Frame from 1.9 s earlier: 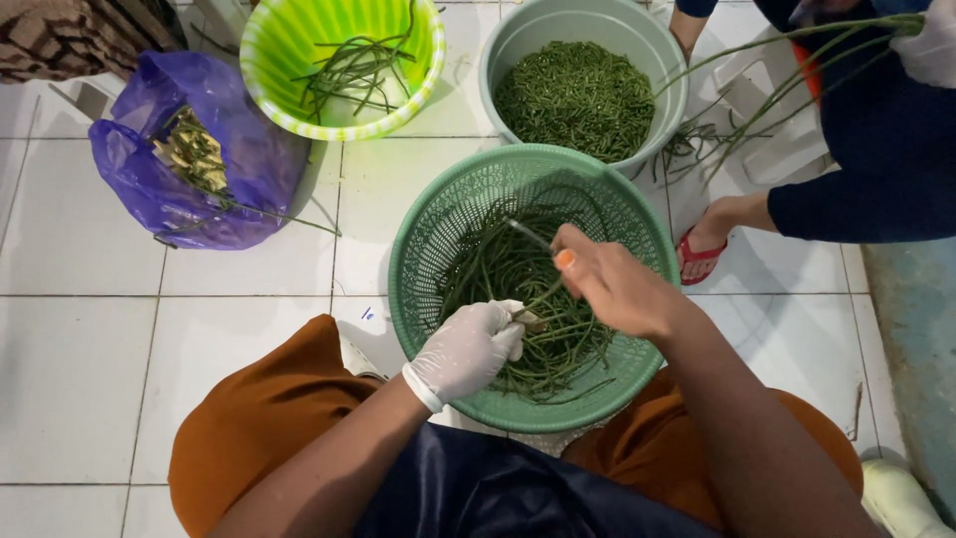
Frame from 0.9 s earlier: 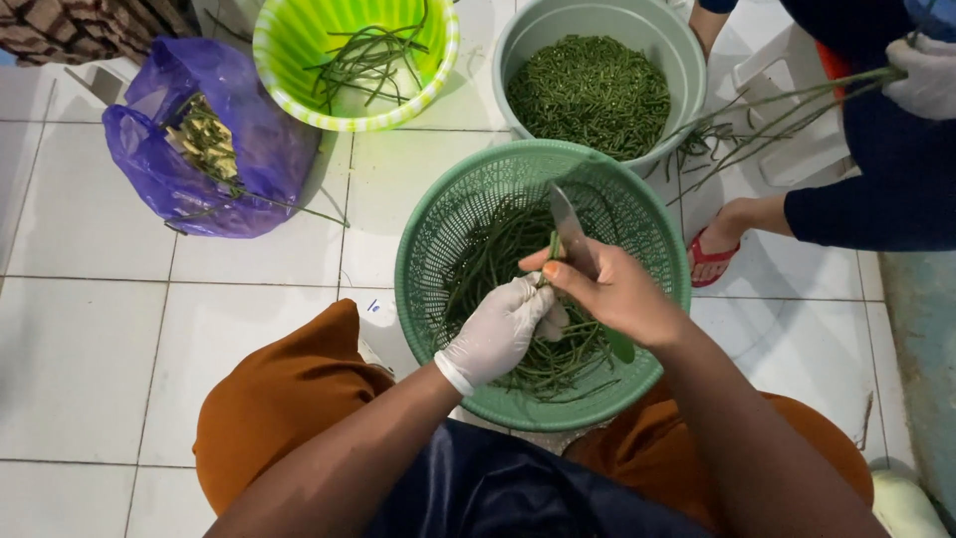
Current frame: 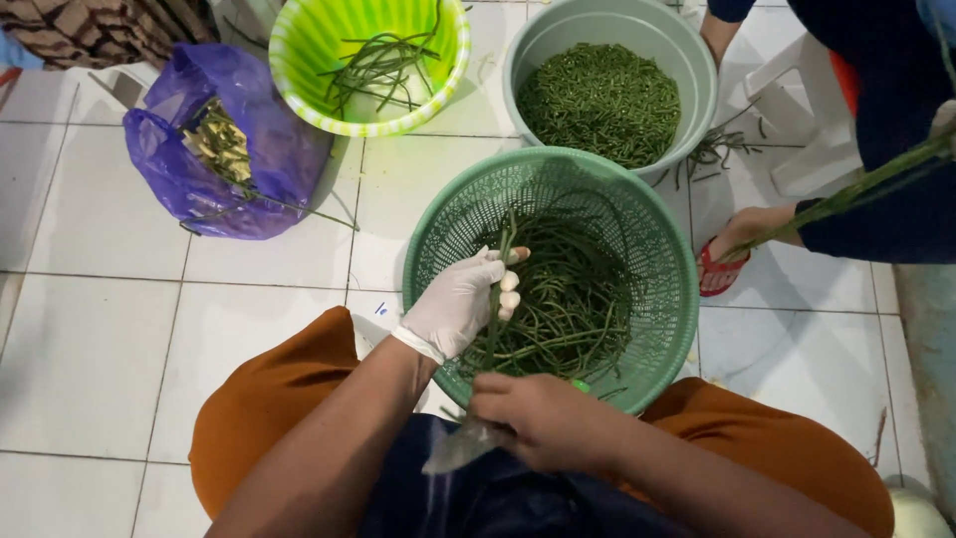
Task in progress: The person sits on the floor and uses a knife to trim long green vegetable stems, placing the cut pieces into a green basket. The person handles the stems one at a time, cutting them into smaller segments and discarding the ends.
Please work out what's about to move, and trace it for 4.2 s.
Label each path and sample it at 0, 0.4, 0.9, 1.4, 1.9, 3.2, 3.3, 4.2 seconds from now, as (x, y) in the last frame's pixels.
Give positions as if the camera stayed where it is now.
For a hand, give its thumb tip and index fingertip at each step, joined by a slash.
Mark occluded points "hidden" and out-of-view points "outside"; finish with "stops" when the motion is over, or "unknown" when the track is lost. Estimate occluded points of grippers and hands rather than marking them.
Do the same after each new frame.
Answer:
green-handled knife: (500, 427) (482, 487) (571, 272) (567, 266) (622, 262) (635, 254) (633, 259) (623, 265)
pair of long green beans: (496, 299) (465, 299) (530, 275) (534, 279) (540, 291) (550, 288) (547, 287) (553, 279)
left hand: (504, 263)/(528, 255) (472, 236)/(497, 226) (530, 293)/(529, 284) (537, 299)/(539, 306) (538, 306)/(541, 323) (539, 294)/(563, 302) (538, 287)/(561, 300) (546, 292)/(550, 299)
right hand: (475, 433)/(485, 428) (487, 497)/(478, 491) (586, 267)/(548, 243) (579, 261)/(559, 261) (645, 212)/(586, 224) (651, 206)/(602, 240) (646, 212)/(605, 241) (583, 247)/(578, 270)

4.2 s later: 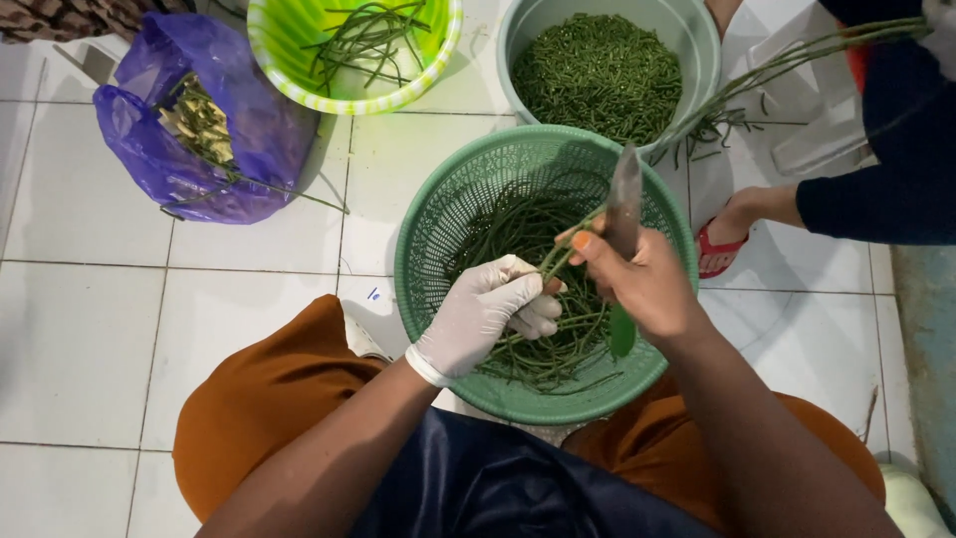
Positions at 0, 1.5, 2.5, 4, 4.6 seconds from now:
green-handled knife: (623, 251) (654, 222) (693, 211) (701, 224) (703, 222)
pair of long green beans: (550, 266) (566, 251) (488, 243) hidden hidden
left hand: (542, 279)/(546, 286) (547, 274)/(550, 277) (468, 257)/(469, 252) (557, 333)/(548, 322) (498, 264)/(498, 263)
right hand: (581, 233)/(576, 256) (612, 207)/(594, 210) (665, 188)/(649, 181) (667, 218)/(658, 236) (669, 212)/(658, 230)

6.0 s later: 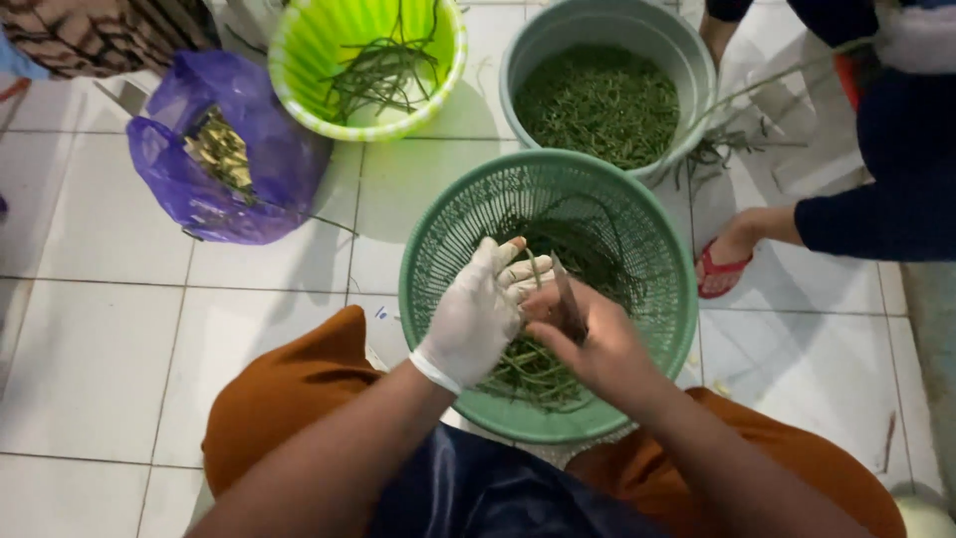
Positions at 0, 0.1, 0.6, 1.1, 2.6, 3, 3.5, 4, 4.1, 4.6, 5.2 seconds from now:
green-handled knife: (575, 315) (559, 326) (522, 351) (587, 285) (635, 250) (676, 233) (685, 229) (684, 236) (689, 240) (692, 253) (655, 272)
two long green beans: (530, 272) (508, 282) (454, 267) (480, 248) (546, 286) (562, 279) (565, 283) (524, 307) (485, 279) (401, 53) hidden
left hand: (486, 236)/(522, 240) (521, 255)/(519, 229) (467, 227)/(481, 204) (488, 263)/(513, 265) (506, 267)/(558, 297) (524, 295)/(547, 309) (532, 312)/(537, 316) (507, 326)/(511, 327) (481, 300)/(484, 302) (398, 84)/(405, 72) (535, 271)/(530, 260)
right hand: (527, 323)/(525, 303) (516, 330)/(513, 312) (490, 352)/(499, 352) (583, 271)/(550, 247) (590, 244)/(582, 246) (627, 237)/(619, 236) (635, 236)/(632, 232) (648, 228)/(649, 224) (653, 227)/(653, 220) (658, 236)/(654, 238) (658, 294)/(662, 294)

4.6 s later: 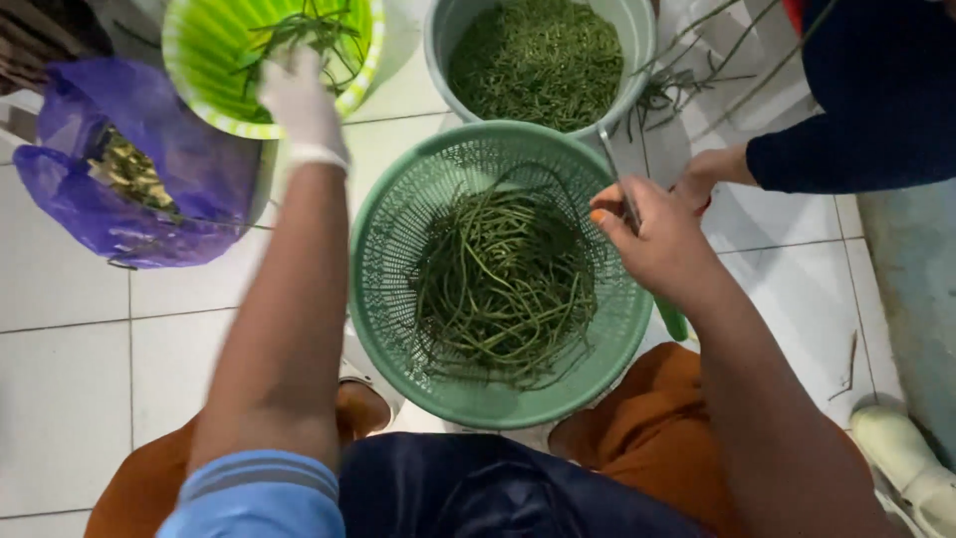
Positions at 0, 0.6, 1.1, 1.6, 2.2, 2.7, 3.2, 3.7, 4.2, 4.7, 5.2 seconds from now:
green-handled knife: (636, 224) (606, 245) (629, 223) (635, 223) (589, 238) (517, 245) (479, 252) (495, 248) (495, 248) (546, 240) (517, 245)
small bunch of long green beans: hidden hidden hidden (477, 176) (454, 217) (452, 243) (397, 226) (400, 245) (449, 278) (469, 279) (473, 292)
left hand: (310, 73)/(316, 59) (497, 250)/(490, 239) (477, 237)/(464, 231) (481, 171)/(479, 181) (480, 240)/(474, 219) (458, 289)/(448, 247) (404, 236)/(424, 214) (407, 242)/(427, 242) (468, 277)/(475, 284) (480, 288)/(487, 299) (483, 305)/(494, 321)
right hand: (599, 212)/(597, 212) (611, 268)/(616, 267) (634, 250)/(640, 252) (644, 247)/(647, 248) (586, 256)/(573, 251) (468, 249)/(481, 236) (442, 264)/(450, 263) (467, 255)/(452, 245) (503, 245)/(480, 245) (548, 222)/(519, 243) (518, 226)/(492, 233)

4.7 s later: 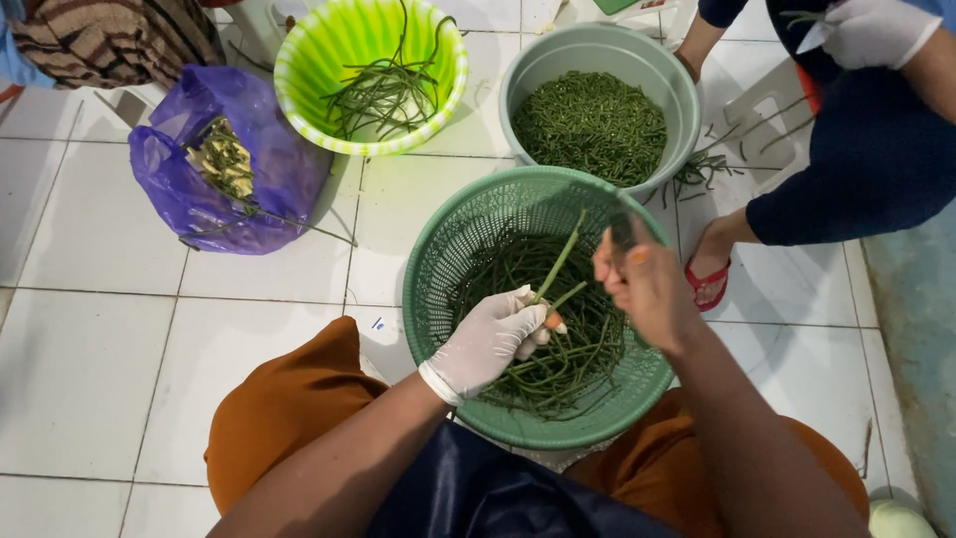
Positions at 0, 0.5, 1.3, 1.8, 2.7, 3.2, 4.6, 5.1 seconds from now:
green-handled knife: (627, 266) (603, 266) (609, 267) (610, 276) (517, 385) (481, 467) (596, 270) (594, 292)
small bunch of long green beans: (541, 296) (551, 304) (551, 307) (551, 292) (527, 288) (480, 318) (521, 281) (523, 279)
left hand: (549, 306)/(554, 316) (552, 320)/(560, 336) (547, 320)/(558, 335) (554, 309)/(563, 324) (530, 288)/(543, 286) (493, 262)/(520, 251) (522, 290)/(538, 295) (513, 260)/(532, 256)
right hand: (640, 248)/(595, 269) (615, 247)/(576, 255) (614, 237)/(581, 280) (575, 278)/(561, 259) (487, 406)/(490, 403) (462, 499)/(471, 485) (570, 270)/(562, 270) (548, 293)/(541, 285)

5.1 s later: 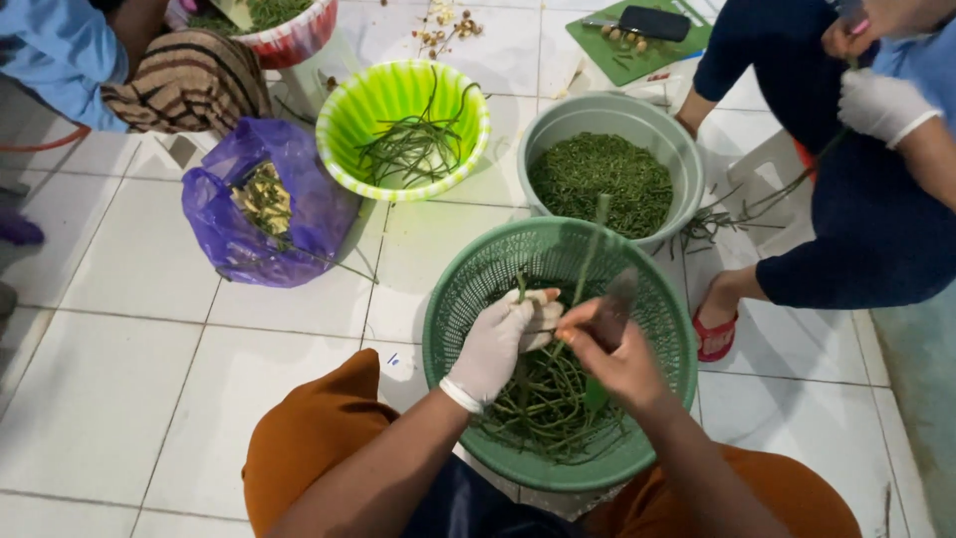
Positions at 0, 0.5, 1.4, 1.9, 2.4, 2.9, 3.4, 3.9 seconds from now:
green-handled knife: (609, 332) (584, 353) (620, 313) (626, 312) (611, 333) (676, 324) (521, 439) (594, 339)
small bunch of long green beans: (544, 317) (526, 296) (562, 336) (561, 340) (567, 335) (592, 313) (538, 330) (538, 325)
left hand: (534, 300)/(551, 297) (521, 292)/(541, 290) (557, 347)/(549, 375) (556, 348)/(552, 374) (568, 345)/(578, 366) (559, 338)/(565, 330) (545, 333)/(549, 325) (538, 329)/(541, 344)
right hand: (566, 331)/(560, 323) (558, 354)/(554, 332) (633, 300)/(601, 309) (631, 291)/(599, 320) (576, 327)/(555, 323) (654, 283)/(627, 283) (499, 444)/(505, 459) (567, 343)/(547, 337)

